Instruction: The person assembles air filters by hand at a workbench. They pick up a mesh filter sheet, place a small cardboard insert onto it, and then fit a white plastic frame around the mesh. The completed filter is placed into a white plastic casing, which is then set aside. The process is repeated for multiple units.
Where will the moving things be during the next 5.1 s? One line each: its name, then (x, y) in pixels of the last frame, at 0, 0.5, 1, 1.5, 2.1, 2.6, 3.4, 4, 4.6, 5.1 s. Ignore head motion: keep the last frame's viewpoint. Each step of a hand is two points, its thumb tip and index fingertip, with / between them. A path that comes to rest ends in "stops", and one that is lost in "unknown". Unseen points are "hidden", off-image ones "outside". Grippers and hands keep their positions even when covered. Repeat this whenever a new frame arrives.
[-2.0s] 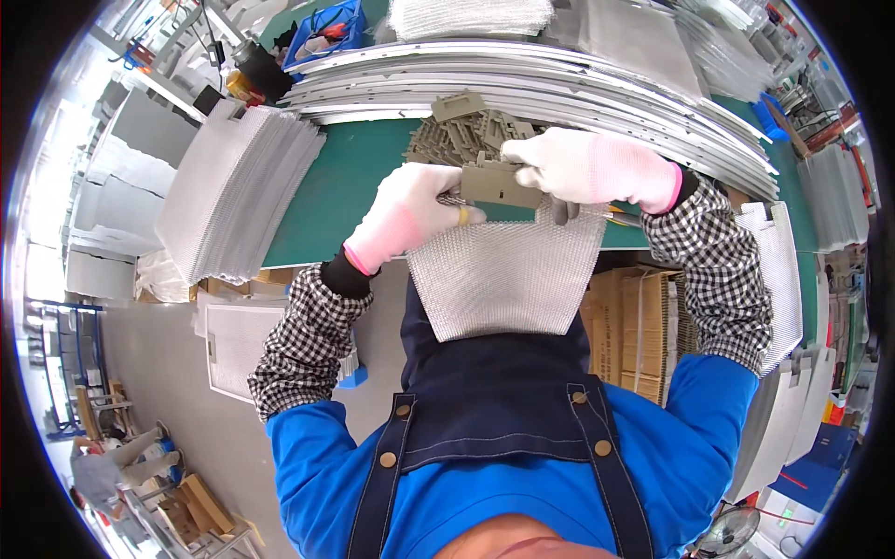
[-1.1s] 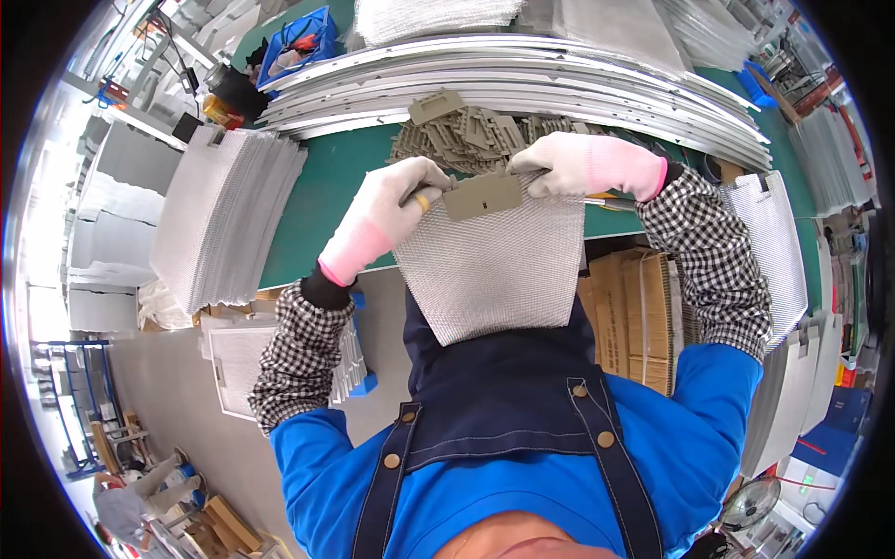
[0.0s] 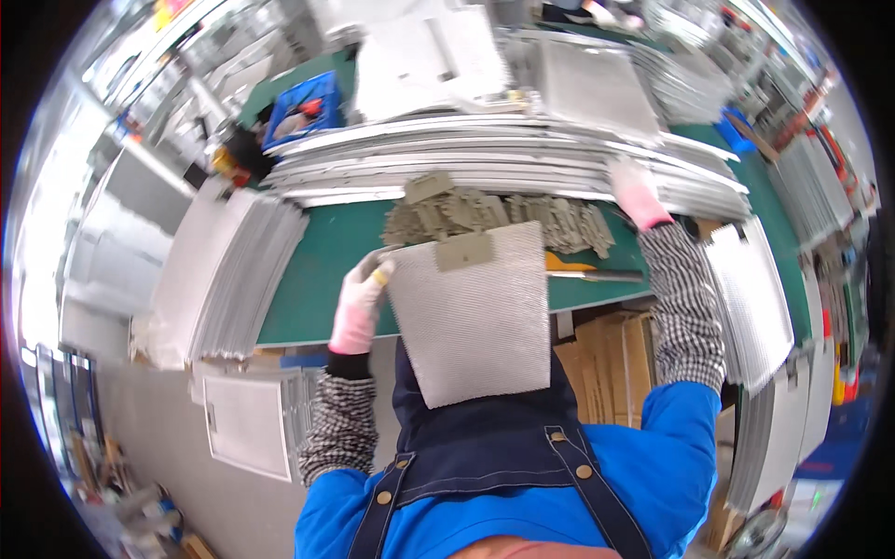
silver mesh filter panel: (475, 316) (471, 322) (470, 337) (467, 348) (473, 348) (475, 352) (473, 344) (464, 337) (498, 296) (523, 277)
small olive-grey rectangular insert: (464, 252) (474, 260) (479, 284) (486, 299) (472, 303) (459, 314) (452, 302) (441, 298) (514, 201) (566, 181)
long white frame strip: hidden (431, 133) (407, 278) (422, 296) (429, 292) (430, 304) (421, 290) (410, 284) (446, 172) (506, 139)
left hand: (390, 263)/(397, 251) (390, 266)/(402, 261) (392, 295)/(392, 286) (411, 309)/(390, 289) (385, 321)/(367, 289) (418, 327)/(393, 312) (406, 308)/(391, 296) (405, 304)/(388, 293) (414, 190)/(414, 182) (439, 297)/(439, 297)
right hand: (618, 175)/(610, 163) (592, 165)/(592, 158) (458, 272)/(458, 261) (511, 292)/(504, 272) (561, 274)/(564, 260) (556, 299)/(548, 279) (544, 273)/(543, 264) (531, 326)/(529, 300) (581, 295)/(567, 285) (604, 296)/(590, 283)

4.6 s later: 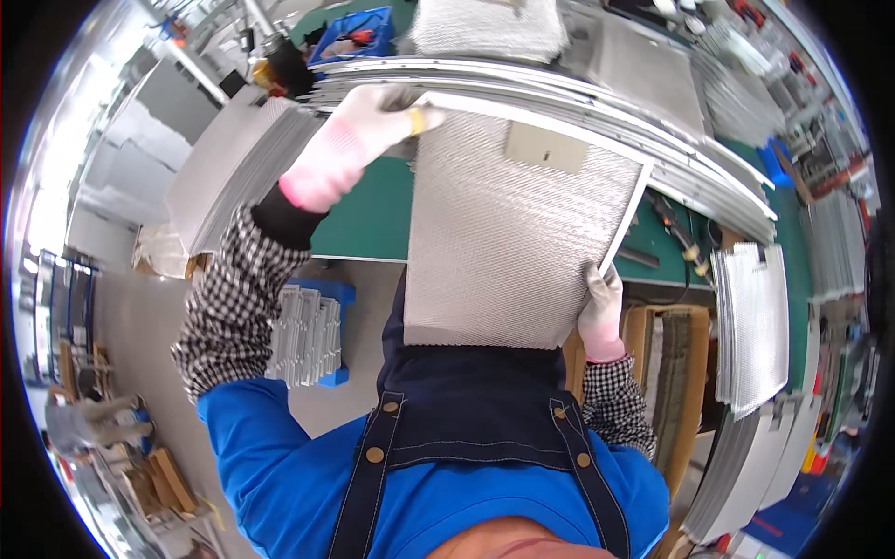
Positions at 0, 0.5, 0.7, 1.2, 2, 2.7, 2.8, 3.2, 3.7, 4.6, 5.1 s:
silver mesh filter panel: (510, 238) (539, 230) (531, 240) (532, 232) (463, 250) (413, 311) (414, 313) (410, 320) (411, 326) (468, 304) (451, 315)
small olive-grey rectangular insert: (545, 148) (601, 145) (591, 153) (588, 144) (382, 219) (316, 328) (316, 327) (312, 339) (315, 335) hidden hidden
long white frame strip: (482, 106) (548, 92) (540, 101) (540, 94) (346, 261) (310, 363) (313, 361) (312, 374) (314, 368) (358, 324) (347, 342)
left hand: (447, 108)/(448, 106) (450, 230)/(450, 231) (453, 239)/(461, 238) (427, 288)/(440, 280) (462, 363)/(470, 341) (401, 246)/(395, 233) (398, 254)/(396, 240) (399, 269)/(403, 255) (414, 266)/(418, 256) (543, 258)/(543, 241) (518, 265)/(533, 248)
right hand: (593, 263)/(581, 251) (616, 270)/(604, 255) (613, 278)/(599, 262) (614, 268)/(602, 250) (524, 207)/(529, 195) (464, 247)/(464, 235) (453, 247)/(451, 235) (452, 257)/(450, 248) (461, 259)/(470, 254) (571, 264)/(570, 262) (551, 272)/(557, 247)

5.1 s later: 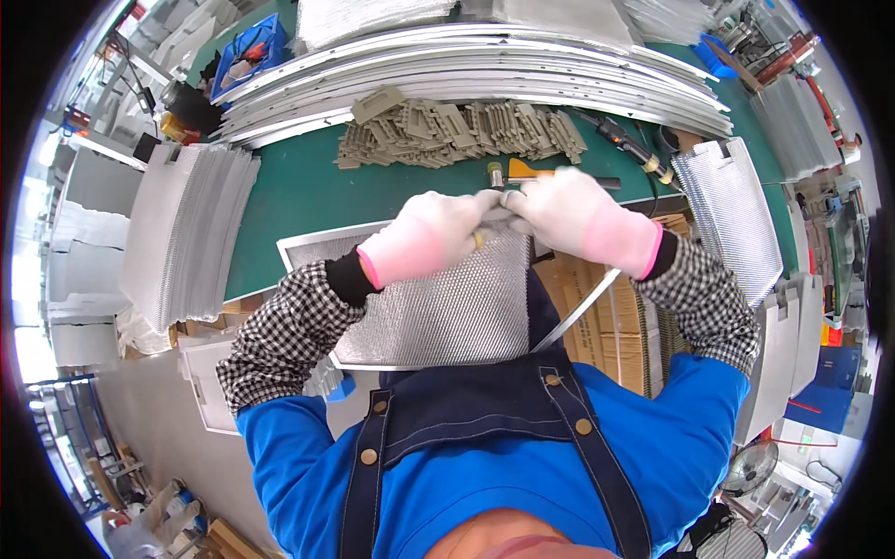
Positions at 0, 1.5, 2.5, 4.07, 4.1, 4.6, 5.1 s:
silver mesh filter panel: (427, 300) (295, 315) (325, 311) (425, 202) (432, 210) (424, 239) (461, 245)
small olive-grey rectangular insert: hidden (431, 286) (445, 264) (483, 294) (485, 297) (475, 308) (480, 313)
long white frame strip: (336, 362) (499, 340) (506, 309) (542, 284) (542, 286) (525, 291) (529, 308)
yellow plastic scraper: (529, 170) (529, 170) (507, 152) (570, 182) stops
left hand: (478, 230)/(488, 207) (188, 206)/(195, 211) (204, 189)/(220, 188) (279, 210)/(282, 189) (304, 216)/(304, 199) (403, 140)/(395, 88) (414, 189)/(404, 168)
right hand: (515, 227)/(513, 199) (563, 162)/(566, 157) (517, 171)/(522, 162) (563, 137)/(553, 115) (554, 124)/(542, 102) (445, 137)/(443, 134) (524, 163)/(512, 150)

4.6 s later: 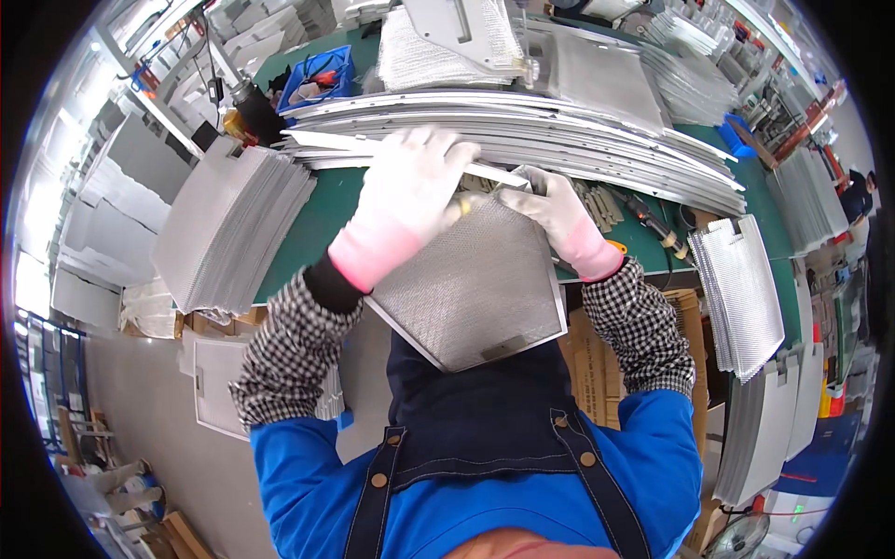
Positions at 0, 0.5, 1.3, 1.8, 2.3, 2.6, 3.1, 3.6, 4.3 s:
silver mesh filter panel: (468, 279) (497, 292) (491, 301) (501, 308) (493, 302) (490, 298) (501, 318) (386, 220) (339, 213)
small olive-grey rectangular insert: (503, 347) (505, 355) (491, 357) (484, 358) (486, 359) (492, 357) (504, 364) (405, 315) (268, 235)
long white frame strip: (550, 337) (549, 355) (531, 359) (519, 359) (523, 360) (533, 358) (545, 368) (200, 237) (227, 214)
small black-handled hammer: (590, 274) (590, 274) (590, 274) (590, 274) (590, 274) (590, 274) (590, 274) (590, 274) (513, 162)
left hand: (466, 191)/(470, 145) (465, 236)/(457, 217) (435, 246)/(434, 229) (482, 251)/(440, 200) (440, 255)/(441, 231) (430, 238)/(419, 225) (433, 239)/(450, 240) (454, 131)/(438, 114) (463, 172)/(431, 158)
right hand: (501, 195)/(497, 192) (562, 228)/(552, 215) (474, 246)/(466, 233) (505, 263)/(483, 243) (490, 259)/(468, 237) (452, 242)/(436, 214) (483, 272)/(464, 237) (532, 217)/(535, 207) (509, 174)/(500, 165)

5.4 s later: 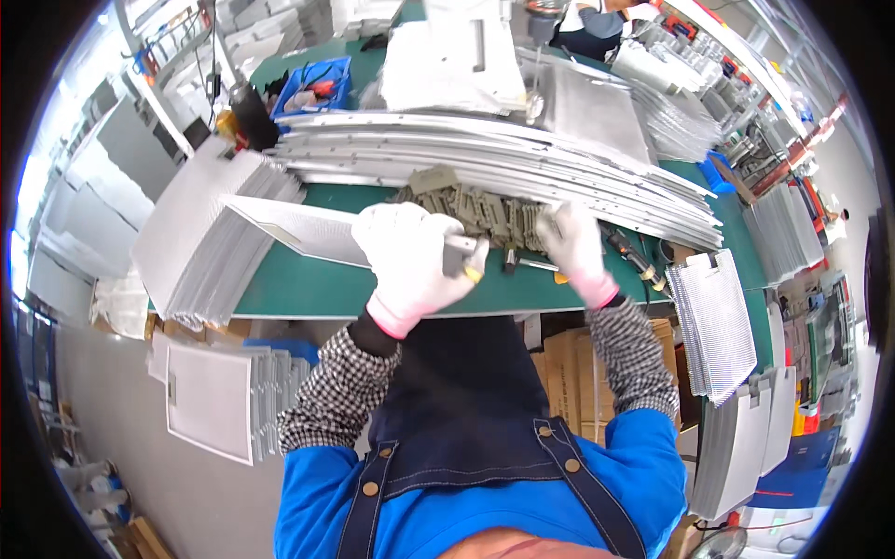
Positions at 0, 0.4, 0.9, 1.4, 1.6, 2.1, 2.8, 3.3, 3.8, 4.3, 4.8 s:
silver mesh filter panel: (343, 235) (361, 218) (367, 211) (371, 207) (371, 210) (372, 209) (355, 258) (416, 301) (458, 309) stops
small olive-grey rectangular insert: (281, 235) (297, 214) (297, 210) (302, 203) (303, 204) (304, 204) (345, 234) (378, 257) (464, 272) (459, 271) (460, 280)
long white frame strip: (234, 207) (257, 182) (264, 170) (273, 160) (275, 159) (274, 162) (235, 223) (318, 253) (331, 258) (344, 263) (341, 271)
electric screwdriver with white screw feeder: (482, 35) (456, 17) (467, 84) (497, 92) (509, 100) (592, 138) (618, 124) (468, 154) (426, 142) (423, 144) (423, 163)
left hand: (477, 242)/(455, 229) (496, 216)/(478, 198) (501, 215)/(493, 181) (509, 223)/(497, 189) (504, 226)/(498, 193) (499, 246)/(498, 227) (348, 265)/(270, 237) (293, 256)/(306, 246) (429, 271)/(432, 238) (419, 273)/(429, 242) (421, 283)/(423, 255)
right hand: (539, 223)/(545, 212) outside outside outside outside outside outside outside outside outside outside

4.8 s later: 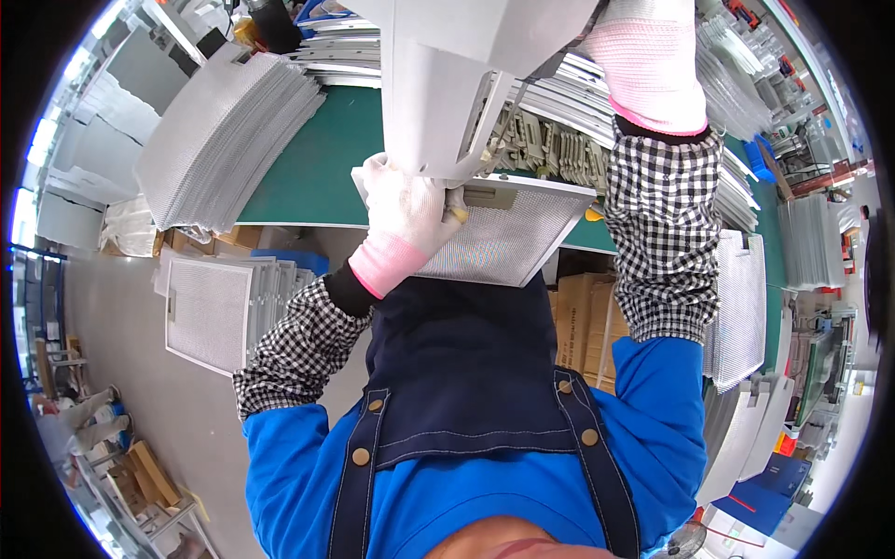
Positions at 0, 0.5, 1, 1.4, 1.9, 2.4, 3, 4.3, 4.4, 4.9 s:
silver mesh filter panel: (482, 238) (488, 236) (468, 260) (506, 261) (416, 198) (110, 323) (206, 301) stops
small olive-grey rectangular insert: (489, 197) (502, 201) (451, 178) (422, 167) (390, 155) (266, 225) (169, 305) stops
long white frame strip: (358, 172) (362, 170) (341, 163) (329, 159) (315, 154) (54, 354) (160, 336) stops
electric screwdriver with white screw feeder: (468, 56) (411, 8) (581, 120) (376, 155) outside outside outside outside outside hidden
thin silver mesh sheet: hidden hidden hidden hidden (183, 135) (183, 135) (183, 135) hidden hidden (482, 215)
thin silver mesh sheet: hidden hidden hidden hidden hidden hidden hidden (731, 154) (709, 137) (532, 197)
left hand: (447, 194)/(454, 162) (480, 199)/(480, 171) (471, 205)/(475, 189) (480, 220)/(465, 191) (342, 232)/(347, 230) (111, 398)/(117, 391) (153, 325)/(143, 342) unknown

